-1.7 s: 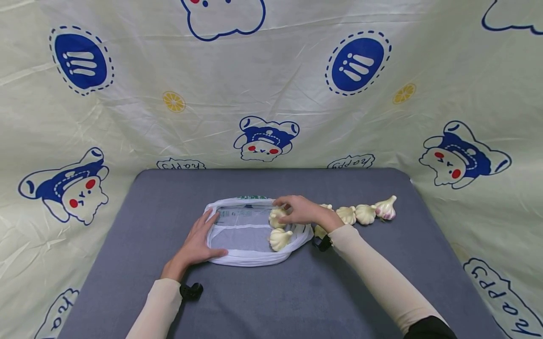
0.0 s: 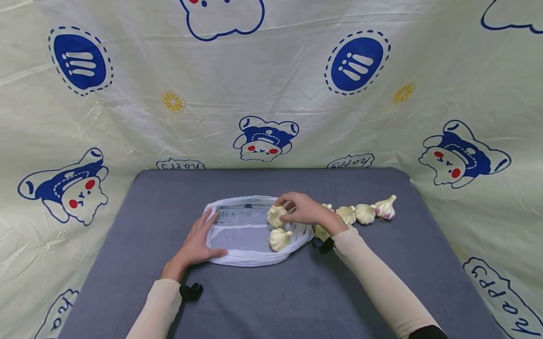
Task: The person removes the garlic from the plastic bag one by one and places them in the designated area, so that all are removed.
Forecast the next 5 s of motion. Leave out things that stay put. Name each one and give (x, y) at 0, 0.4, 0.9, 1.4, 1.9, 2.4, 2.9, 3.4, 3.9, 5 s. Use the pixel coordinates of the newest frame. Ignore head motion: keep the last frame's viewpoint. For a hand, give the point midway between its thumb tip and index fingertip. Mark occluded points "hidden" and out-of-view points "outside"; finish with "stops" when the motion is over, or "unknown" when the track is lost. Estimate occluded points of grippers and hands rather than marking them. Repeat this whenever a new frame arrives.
white garlic bulb: (276, 217) (278, 214) (281, 212) (288, 213) (303, 216) (318, 219) (328, 221) (341, 222) (356, 224) (370, 229)
right hand: (286, 212) (290, 210) (294, 209) (302, 210) (316, 212) (332, 216) (344, 218) (355, 220) (370, 223) (385, 229)

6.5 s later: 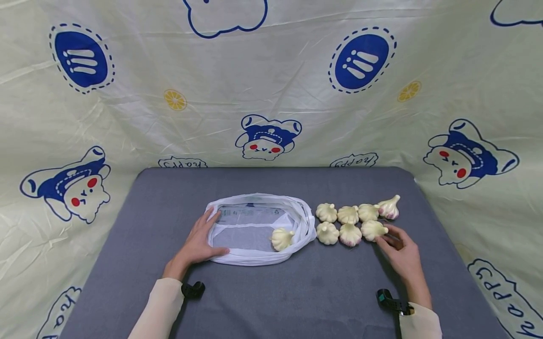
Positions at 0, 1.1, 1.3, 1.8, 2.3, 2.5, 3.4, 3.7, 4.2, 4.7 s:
white garlic bulb: (282, 239) (282, 239) (282, 239) (282, 239) (282, 239) (282, 239) (282, 239) (281, 240) (275, 240) (267, 237)
right hand: (387, 229) (385, 228) (385, 227) (380, 214) (353, 210) (338, 211) (299, 221) (294, 226) (284, 228) (276, 225)

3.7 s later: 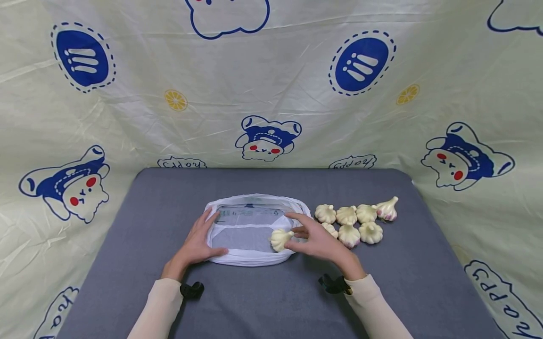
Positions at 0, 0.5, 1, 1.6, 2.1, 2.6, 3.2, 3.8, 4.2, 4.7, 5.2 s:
white garlic bulb: (280, 240) (274, 241) (266, 237) (265, 237) (263, 240) (262, 241) (265, 237) (273, 225) (286, 217) (322, 211) (358, 212)
right hand: (293, 227) (284, 228) (276, 226) (272, 230) (274, 238) (273, 239) (277, 234) (287, 222) (301, 216) (337, 211) (373, 212)

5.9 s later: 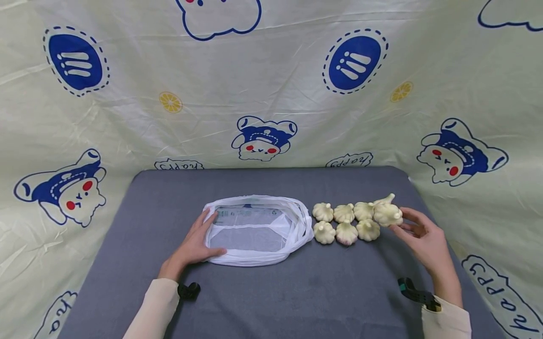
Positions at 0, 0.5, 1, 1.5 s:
white garlic bulb: (387, 215) (394, 223) (391, 225) (386, 226)

